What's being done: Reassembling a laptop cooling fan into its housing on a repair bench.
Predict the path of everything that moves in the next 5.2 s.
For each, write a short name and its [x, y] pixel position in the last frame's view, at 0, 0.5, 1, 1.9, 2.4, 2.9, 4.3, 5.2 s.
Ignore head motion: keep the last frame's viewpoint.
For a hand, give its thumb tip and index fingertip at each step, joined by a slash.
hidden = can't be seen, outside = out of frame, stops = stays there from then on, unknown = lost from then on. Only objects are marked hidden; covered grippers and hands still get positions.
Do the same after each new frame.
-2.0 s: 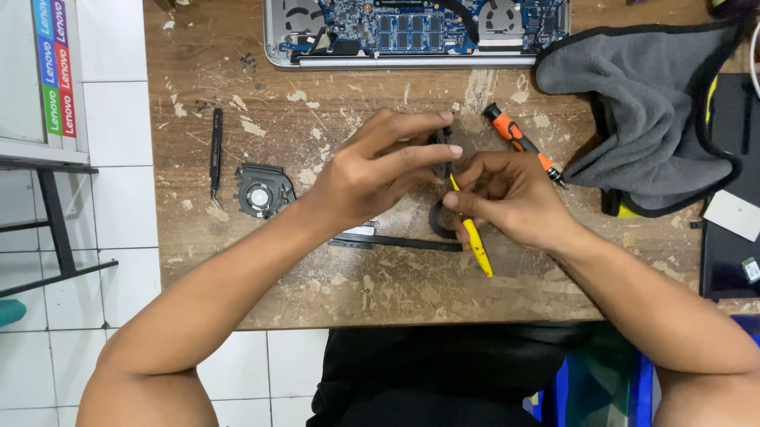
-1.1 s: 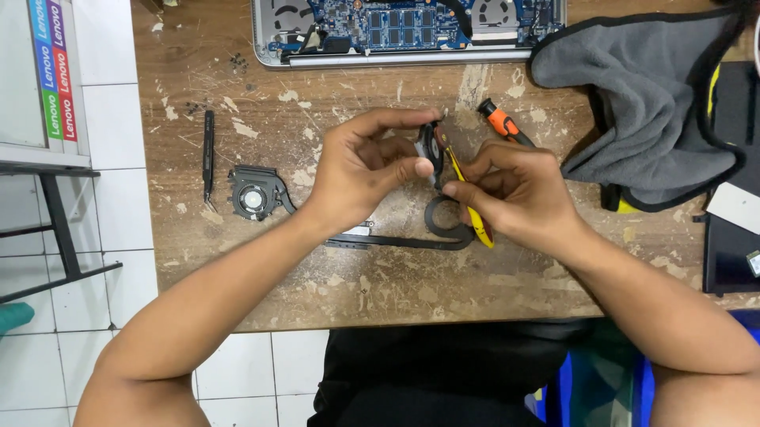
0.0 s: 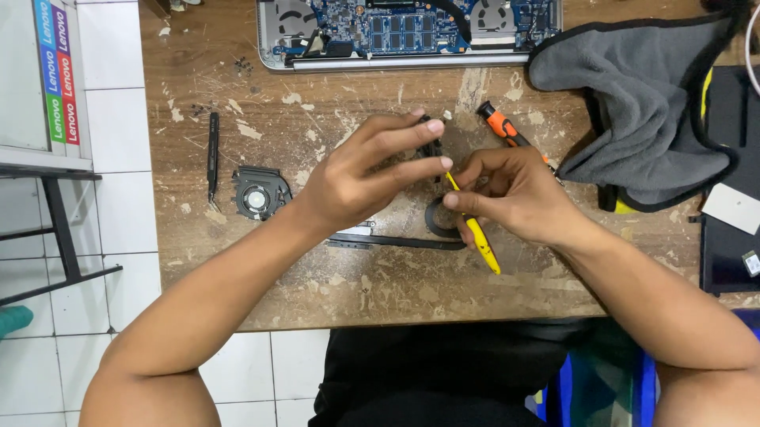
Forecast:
small yellow-handled brush: [470, 218] [464, 203] [466, 214] [461, 203] [470, 180] [482, 171] [471, 177] [458, 203]
left hand: [418, 158]/[443, 158] [436, 174]/[425, 122] [435, 176]/[434, 150] [433, 173]/[429, 130] [421, 147]/[433, 111] [417, 140]/[446, 128] [425, 165]/[430, 111] [436, 187]/[428, 138]
right hand: [446, 203]/[460, 201] [443, 196]/[458, 197] [443, 202]/[457, 202] [441, 197]/[461, 198] [452, 182]/[464, 181] [458, 167]/[467, 168] [458, 172]/[465, 169] [439, 195]/[452, 198]

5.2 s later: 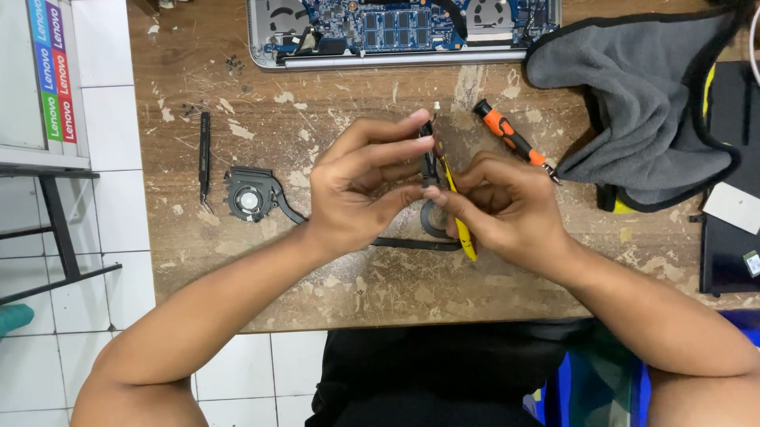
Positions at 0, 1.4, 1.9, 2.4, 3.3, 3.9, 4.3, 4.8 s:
small laptop cooling fan: [427, 158] [419, 157] [395, 153] [397, 154] [411, 164] [410, 154] [426, 155] [426, 150]
small yellow-handled brush: [456, 204] [475, 170] [475, 165] [469, 169] [458, 174] [458, 174] [469, 164] [470, 166]
left hand: [434, 189]/[425, 139] [406, 132]/[445, 128] [390, 120]/[438, 133] [386, 115]/[439, 131] [405, 130]/[450, 140] [400, 122]/[444, 122] [418, 132]/[441, 105] [433, 165]/[435, 102]
right hand: [437, 196]/[450, 199] [458, 163]/[465, 163] [461, 160]/[464, 158] [452, 161]/[454, 160] [449, 166]/[454, 172] [447, 163]/[454, 172] [458, 155]/[462, 161] [457, 156]/[465, 165]

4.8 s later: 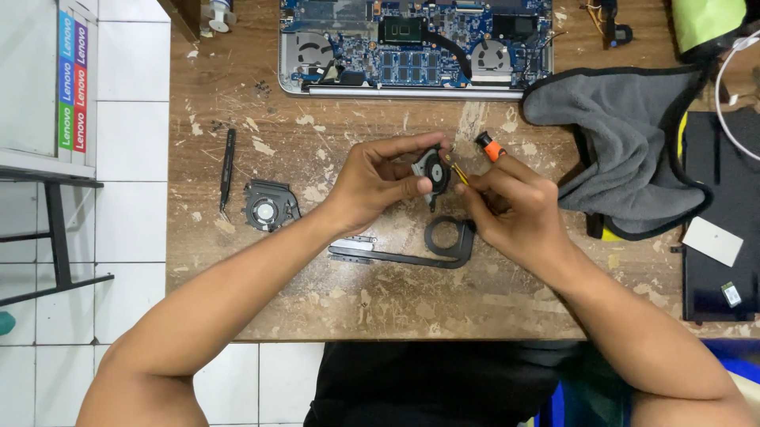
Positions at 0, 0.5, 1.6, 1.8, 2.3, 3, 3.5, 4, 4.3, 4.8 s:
small laptop cooling fan: [433, 173] [431, 164] [429, 163] [428, 165] [424, 169] [429, 185] [429, 183] [425, 169] [424, 159] [426, 155]
small yellow-handled brush: [473, 190] [473, 207] [476, 176] [478, 176] [479, 177] [479, 182] [481, 177] [481, 174] stops
left hand: [439, 187]/[443, 132] [439, 190]/[429, 136] [418, 174]/[428, 121] [406, 153]/[439, 125] [400, 143]/[450, 146] [412, 150]/[457, 175] [415, 152]/[452, 183] [402, 138]/[449, 162] [401, 140]/[437, 127] [415, 151]/[432, 115]
right hand: [460, 181]/[467, 189] [458, 188]/[462, 191] [463, 174]/[462, 163] [465, 172]/[464, 164] [464, 173]/[471, 176] [465, 174]/[472, 186] [466, 171]/[471, 178] [465, 170]/[467, 169] [469, 166]/[469, 165] [471, 167]/[474, 166]

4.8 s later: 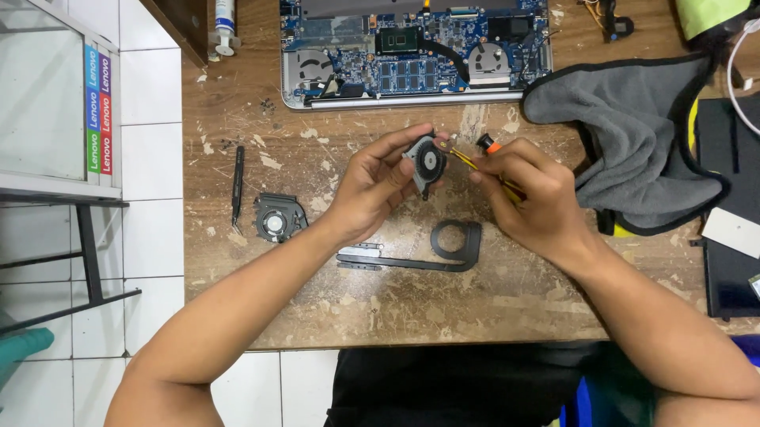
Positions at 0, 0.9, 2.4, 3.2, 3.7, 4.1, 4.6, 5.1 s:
small laptop cooling fan: [426, 161] [425, 162] [430, 193] [429, 185] [427, 184] [423, 168] [424, 165] [418, 156]
small yellow-handled brush: [483, 173] [481, 174] [476, 188] [475, 187] [477, 189] [475, 184] [467, 206] [465, 212]
left hand: [414, 158]/[431, 122] [409, 159]/[425, 127] [412, 158]/[446, 185] [410, 156]/[444, 180] [410, 159]/[443, 172] [406, 157]/[427, 136] [425, 184]/[414, 147] [427, 181]/[416, 148]
right hand: [473, 170]/[476, 169] [471, 172]/[474, 174] [458, 181]/[465, 189] [458, 186]/[464, 188] [457, 187]/[467, 186] [462, 186]/[468, 181] [458, 199]/[459, 196] [458, 211]/[458, 202]

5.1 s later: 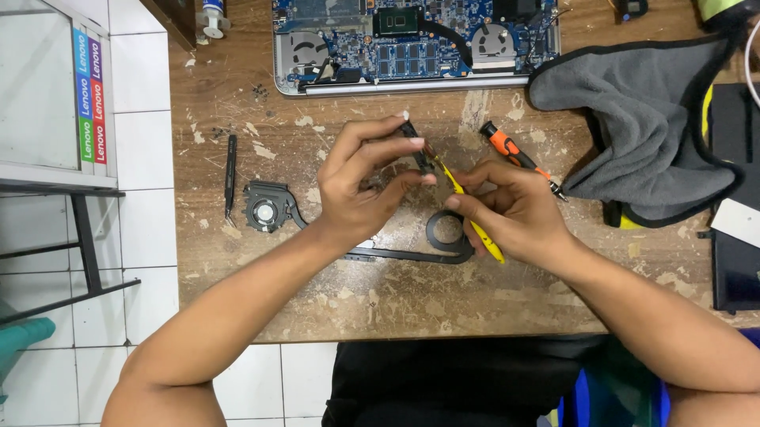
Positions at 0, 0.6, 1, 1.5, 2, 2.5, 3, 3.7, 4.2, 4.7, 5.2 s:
small laptop cooling fan: [417, 146] [411, 140] [423, 156] [426, 164] [418, 171] [422, 177] [424, 168] [421, 147] [419, 150] [411, 140] [414, 142]
small yellow-handled brush: [465, 204] [466, 200] [468, 197] [469, 183] [471, 175] [473, 178] [473, 178] [468, 175] [461, 199] [462, 204] [468, 207]
left hand: [427, 173]/[414, 138] [425, 169]/[411, 135] [428, 182]/[419, 144] [407, 151]/[429, 125] [404, 139]/[448, 146] [412, 143]/[452, 163] [405, 139]/[446, 140] [405, 142]/[414, 106] [423, 167]/[412, 130] [424, 163]/[409, 130] [426, 166]/[417, 141]
right hand: [458, 203]/[458, 194] [455, 199]/[456, 192] [455, 196]/[461, 189] [457, 185]/[462, 177] [459, 175]/[461, 170] [460, 175]/[463, 172] [458, 176]/[460, 170] [457, 178]/[460, 170] [446, 196]/[451, 182] [447, 201]/[451, 189] [461, 204]/[461, 190]

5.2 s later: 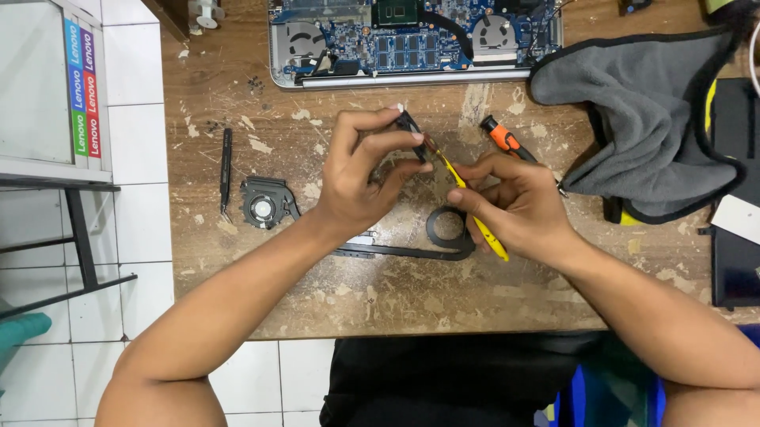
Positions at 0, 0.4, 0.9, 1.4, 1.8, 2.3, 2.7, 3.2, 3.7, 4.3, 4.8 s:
small laptop cooling fan: [413, 135] [425, 153] [434, 150] [445, 155] [436, 172] [417, 140] [413, 137] [421, 154] [423, 156] [414, 144] [405, 136]
small yellow-handled brush: [468, 202] [469, 189] [482, 153] [486, 139] [479, 156] [480, 144] [479, 152] [482, 156] stops
left hand: [425, 160]/[416, 135] [424, 169]/[419, 134] [437, 178]/[423, 143] [442, 186]/[419, 118] [433, 189]/[438, 146] [409, 153]/[414, 113] [427, 163]/[416, 103] [438, 182]/[434, 121] [443, 188]/[438, 121] [439, 174]/[424, 113] [431, 163]/[406, 108]
right hand: [461, 199]/[461, 185] [454, 183]/[457, 172] [462, 171]/[466, 136] [466, 156]/[469, 123] [455, 169]/[455, 134] [477, 150]/[469, 136] [468, 153]/[458, 140] [471, 159]/[461, 155] [473, 163]/[464, 158] [469, 167]/[457, 165] [477, 162]/[461, 159]

